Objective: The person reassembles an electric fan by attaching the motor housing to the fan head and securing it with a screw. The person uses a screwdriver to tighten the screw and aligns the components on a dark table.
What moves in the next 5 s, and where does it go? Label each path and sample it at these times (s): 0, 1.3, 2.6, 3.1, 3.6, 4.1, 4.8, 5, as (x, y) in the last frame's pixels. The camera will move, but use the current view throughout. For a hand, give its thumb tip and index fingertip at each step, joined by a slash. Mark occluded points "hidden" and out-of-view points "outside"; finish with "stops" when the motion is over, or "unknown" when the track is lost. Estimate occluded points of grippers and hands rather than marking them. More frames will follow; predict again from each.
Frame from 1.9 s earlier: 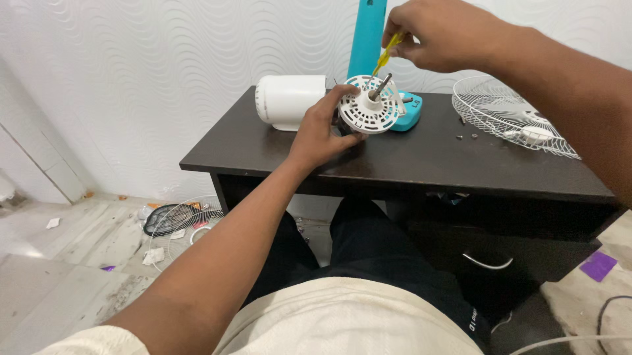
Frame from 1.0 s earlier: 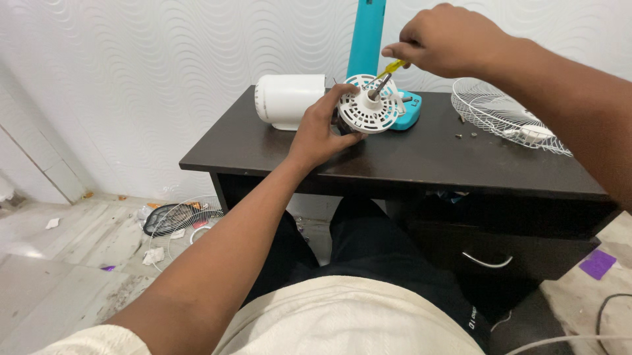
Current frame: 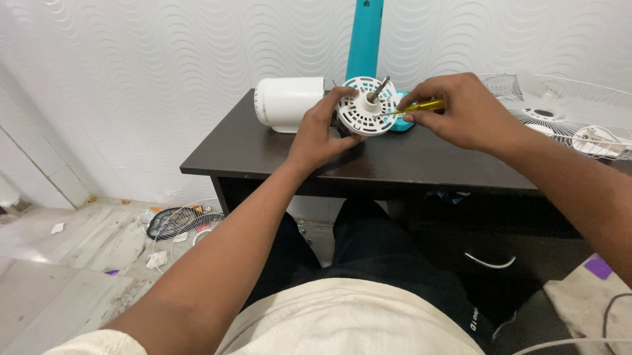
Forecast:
yellow screwdriver: (417, 107) (401, 96) (391, 101) (397, 101) (401, 102) (395, 102) (405, 94) (403, 97)
right hand: (408, 119)/(403, 108) (396, 106)/(398, 91) (399, 106)/(415, 96) (398, 115)/(400, 98) (406, 113)/(404, 92) (396, 114)/(402, 97) (391, 107)/(398, 95) (395, 107)/(420, 109)

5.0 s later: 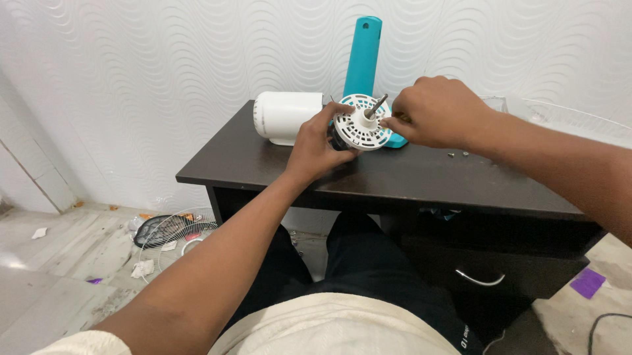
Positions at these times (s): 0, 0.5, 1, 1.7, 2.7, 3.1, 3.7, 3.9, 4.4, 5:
yellow screwdriver: (399, 116) (397, 136) (399, 100) (388, 105) (386, 95) (385, 96) (395, 94) (439, 94) (443, 158) (440, 161)
right hand: (391, 126)/(415, 128) (397, 128)/(408, 152) (397, 106)/(396, 98) (390, 96)/(398, 91) (398, 89)/(411, 83) (399, 87)/(419, 84) (407, 84)/(424, 97) (448, 94)/(458, 109) (446, 160)/(460, 160) (451, 157)/(456, 153)

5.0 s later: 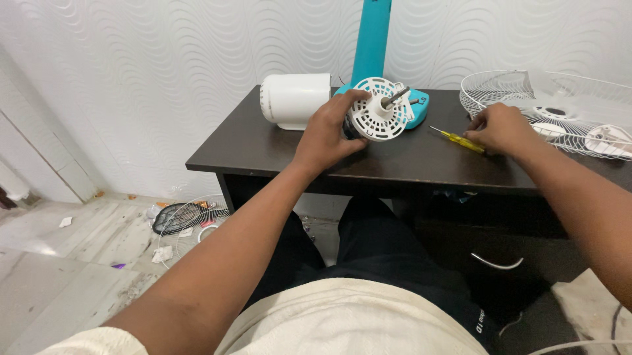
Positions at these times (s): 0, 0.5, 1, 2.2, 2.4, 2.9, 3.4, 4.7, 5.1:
right hand: (467, 138)/(473, 134) (470, 138)/(475, 134) (426, 59)/(427, 51) (370, 116)/(373, 103) (367, 115)/(373, 105) (365, 113)/(368, 105) (365, 112)/(369, 102) (368, 108)/(370, 100) (369, 106)/(371, 101)

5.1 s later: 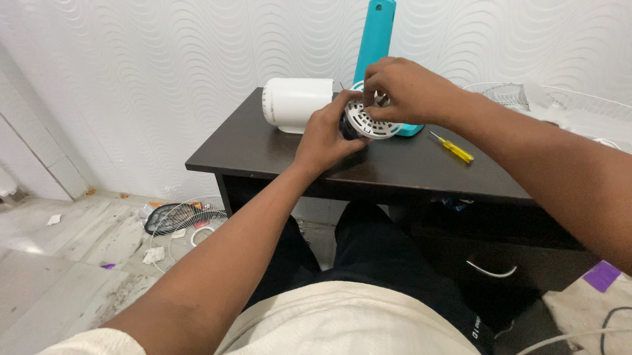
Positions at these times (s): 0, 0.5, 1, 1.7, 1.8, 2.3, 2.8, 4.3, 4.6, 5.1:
yellow screwdriver: (453, 148) (453, 148) (453, 148) (453, 148) (453, 148) (453, 148) (459, 89) (397, 97) stops
right hand: (372, 111)/(373, 107) (370, 113)/(372, 107) (370, 113)/(370, 106) (369, 111)/(371, 105) (368, 112)/(370, 105) (444, 126)/(455, 123) (469, 100)/(464, 90) (414, 115)/(412, 86) (402, 101)/(398, 88) (406, 112)/(404, 78)

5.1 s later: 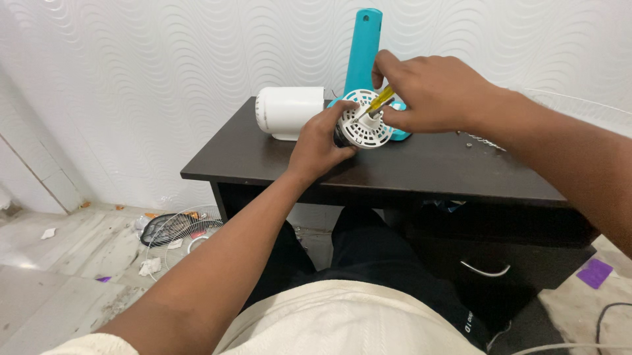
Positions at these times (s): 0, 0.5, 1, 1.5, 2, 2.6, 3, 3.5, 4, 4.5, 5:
yellow screwdriver: (379, 102) (371, 106) (370, 104) (373, 100) (378, 104) (383, 117) (381, 113) (382, 112) (375, 118) (371, 119) (364, 120)
right hand: (394, 116)/(391, 84) (383, 103)/(383, 85) (375, 101)/(397, 87) (380, 91)/(389, 76) (376, 86)/(391, 83) (384, 115)/(412, 120) (383, 124)/(389, 106) (377, 123)/(392, 105) (377, 116)/(403, 115) stops

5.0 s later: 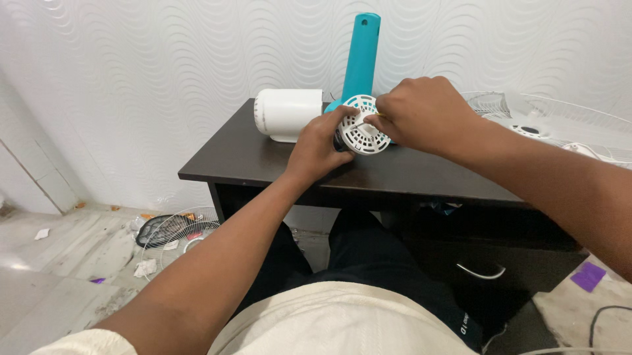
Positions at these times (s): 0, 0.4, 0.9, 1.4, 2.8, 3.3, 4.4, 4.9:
yellow screwdriver: (362, 123) (372, 117) (378, 112) (368, 117) (420, 111) (409, 128) (402, 123) (408, 131)
right hand: (374, 123)/(400, 121) (378, 122)/(395, 113) (382, 127)/(383, 104) (372, 113)/(399, 116) (412, 119)/(415, 110) (405, 140)/(402, 125) (393, 132)/(393, 124) (393, 134)/(398, 129)

